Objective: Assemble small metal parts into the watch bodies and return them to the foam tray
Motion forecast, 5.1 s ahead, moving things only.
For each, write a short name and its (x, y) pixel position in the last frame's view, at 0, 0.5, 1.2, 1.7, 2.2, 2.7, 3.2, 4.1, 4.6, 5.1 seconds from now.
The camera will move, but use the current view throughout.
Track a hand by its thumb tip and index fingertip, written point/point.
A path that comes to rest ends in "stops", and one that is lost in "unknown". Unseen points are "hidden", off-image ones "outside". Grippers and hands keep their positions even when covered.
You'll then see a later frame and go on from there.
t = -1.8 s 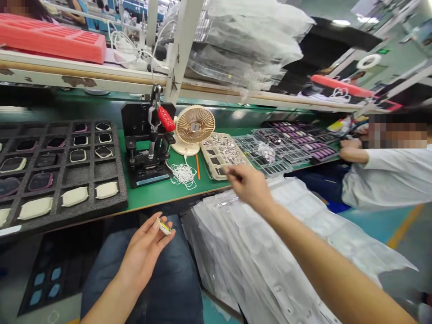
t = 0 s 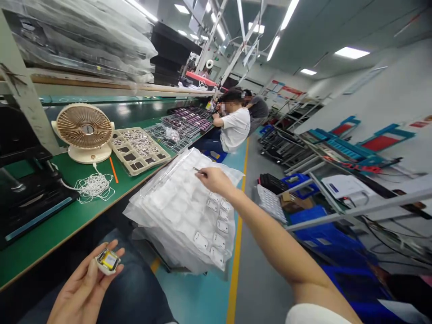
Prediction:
cream watch body: (108, 261) (104, 276) (97, 306) (66, 308) (67, 304) (71, 291) (69, 291) (86, 280) (84, 281) (76, 278)
black tweezers: (200, 172) (216, 177) (138, 255) (114, 292) outside (99, 297) (102, 301) (112, 250) (109, 252) hidden
cream watch back cover: hidden hidden (113, 275) (75, 298) (72, 297) (73, 286) (70, 285) (85, 277) (83, 278) (75, 276)
right hand: (195, 178)/(196, 182) (210, 182)/(211, 183) (118, 272)/(122, 276) (79, 316)/(73, 298) (85, 308)/(69, 302) (80, 293)/(78, 287) (79, 294)/(73, 292) (86, 260)/(98, 276) (82, 263)/(95, 281) (79, 266)/(90, 278)

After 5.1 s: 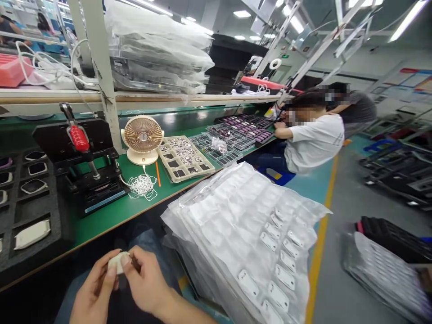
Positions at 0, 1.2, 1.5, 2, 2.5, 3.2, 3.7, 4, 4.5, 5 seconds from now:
cream watch body: (118, 265) (105, 220) (100, 229) (104, 187) hidden hidden hidden hidden hidden hidden
black tweezers: hidden hidden hidden (131, 191) (60, 212) (60, 63) (100, 129) (125, 170) (140, 222) (133, 229)
cream watch back cover: (118, 262) (105, 219) (100, 227) hidden hidden hidden hidden hidden hidden hidden
cream watch body: hidden hidden (96, 180) (78, 189) (49, 205) (33, 203) stops
cream watch body: (34, 186) (34, 186) (34, 186) (34, 186) (34, 186) (34, 186) (34, 186) (34, 186) (39, 184) (45, 182)
red-handled press lever: (78, 138) (78, 138) (78, 138) (78, 138) (78, 138) (57, 83) (72, 134) (77, 137) stops
left hand: (119, 269)/(118, 252) (103, 227)/(108, 215) (97, 239)/(97, 226) (99, 193)/(106, 184) (115, 194)/(110, 177) (108, 195)/(101, 181) (103, 253)/(115, 230) (8, 185)/(17, 178) (57, 178)/(40, 184) (51, 183)/(50, 178)

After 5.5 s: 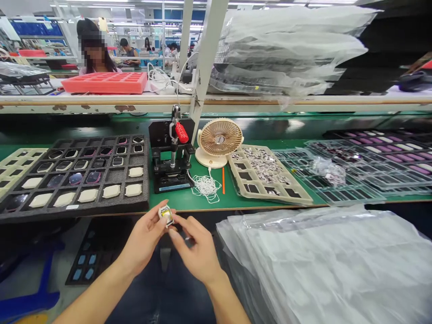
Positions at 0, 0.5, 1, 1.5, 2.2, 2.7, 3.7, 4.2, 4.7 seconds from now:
black tweezers: (188, 238) (196, 241) (194, 253) (197, 268) (195, 267) (197, 263) (247, 215) (297, 195) (275, 177)
cream watch body: (166, 216) (166, 233) (165, 235) (166, 235) (167, 233) (168, 236) (169, 242) (178, 257) (171, 263)
left hand: (168, 215)/(167, 201) (171, 227)/(173, 220) (171, 230)/(173, 220) (172, 230)/(174, 219) (172, 233)/(173, 221) (171, 235)/(175, 223) (167, 234)/(174, 224) (173, 248)/(180, 240) (168, 253)/(173, 248)
right hand: (176, 229)/(172, 216) (179, 236)/(178, 227) (174, 243)/(171, 235) (174, 247)/(171, 240) (171, 250)/(168, 242) (173, 247)/(171, 240) (233, 199)/(220, 204) (286, 199)/(292, 203) (276, 186)/(283, 182)

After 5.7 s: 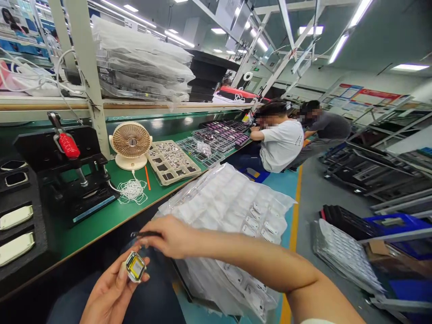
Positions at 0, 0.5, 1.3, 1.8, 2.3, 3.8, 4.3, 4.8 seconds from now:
black tweezers: (149, 235) (140, 251) (136, 255) (138, 254) (139, 249) (177, 270) (155, 259) (142, 300)
cream watch body: (136, 266) (133, 268) (112, 259) (114, 261) (116, 261) (145, 288) (117, 295) (109, 286)
cream watch back cover: hidden hidden hidden hidden hidden (155, 260) (130, 271) (115, 282)
left hand: (127, 262)/(134, 249) (124, 263)/(128, 249) (113, 269)/(105, 253) (115, 270)/(102, 260) (114, 272)/(105, 257) (139, 294)/(146, 267) (110, 302)/(121, 268) (111, 296)/(111, 271)
right hand: (142, 241)/(138, 239) (148, 254)/(135, 248) (119, 271)/(128, 263) (119, 271)/(129, 264) (123, 266)/(133, 259) (162, 264)/(159, 261) (134, 274)/(135, 270) (119, 294)/(113, 290)

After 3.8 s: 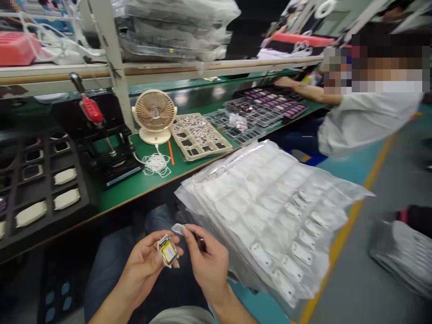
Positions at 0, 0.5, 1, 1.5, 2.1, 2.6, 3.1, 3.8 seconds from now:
black tweezers: (200, 242) (178, 229) (165, 260) (155, 267) (149, 253) (154, 192) (142, 168) (124, 132)
cream watch body: (168, 251) (140, 250) (134, 242) (133, 240) (132, 238) (125, 214) (130, 182) (122, 182)
cream watch back cover: (178, 229) (151, 234) (138, 239) (136, 237) (134, 236) (125, 212) (129, 181) (122, 181)
red-handled press lever: (92, 111) (92, 111) (92, 111) (92, 111) (92, 111) (92, 111) (99, 116) (55, 29)
left hand: (163, 255)/(170, 234) (139, 255)/(147, 231) (139, 251)/(138, 231) (141, 252)/(136, 231) (132, 238)/(129, 229) (124, 214)/(130, 205) (130, 183)/(136, 180) (124, 182)/(129, 176)
right hand: (185, 234)/(182, 231) (159, 237)/(160, 235) (146, 250)/(141, 246) (151, 251)/(137, 242) (139, 245)/(143, 251) (139, 185)/(143, 204) (109, 124)/(77, 106) (105, 123)/(106, 125)

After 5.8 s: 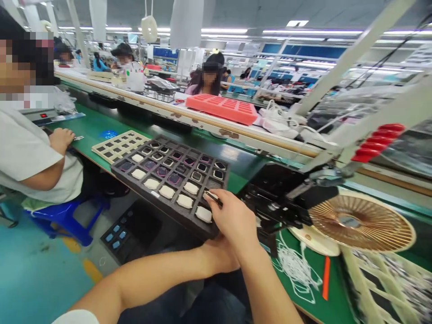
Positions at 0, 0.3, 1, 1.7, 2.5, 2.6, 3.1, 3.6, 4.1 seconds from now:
black tweezers: (214, 198) (225, 209) (318, 318) outside outside outside outside outside outside
cream watch body: (198, 176) (198, 176) (197, 173) (196, 170) (238, 293) (238, 295) (231, 288) (233, 293) (233, 293)
left hand: (242, 254)/(250, 239) (238, 238)/(245, 229) (202, 174)/(199, 168) (202, 174)/(199, 169) (256, 299)/(241, 279) (256, 301)/(243, 282) (243, 293)/(235, 276) (244, 295)/(243, 282) (240, 287)/(240, 279)
right hand: (208, 196)/(206, 192) (223, 207)/(218, 199) (294, 283)/(276, 282) (293, 300)/(274, 294) (252, 319)/(262, 319) (252, 320)/(261, 319) (244, 320)/(254, 315) (243, 320)/(252, 318) (355, 299)/(350, 288)

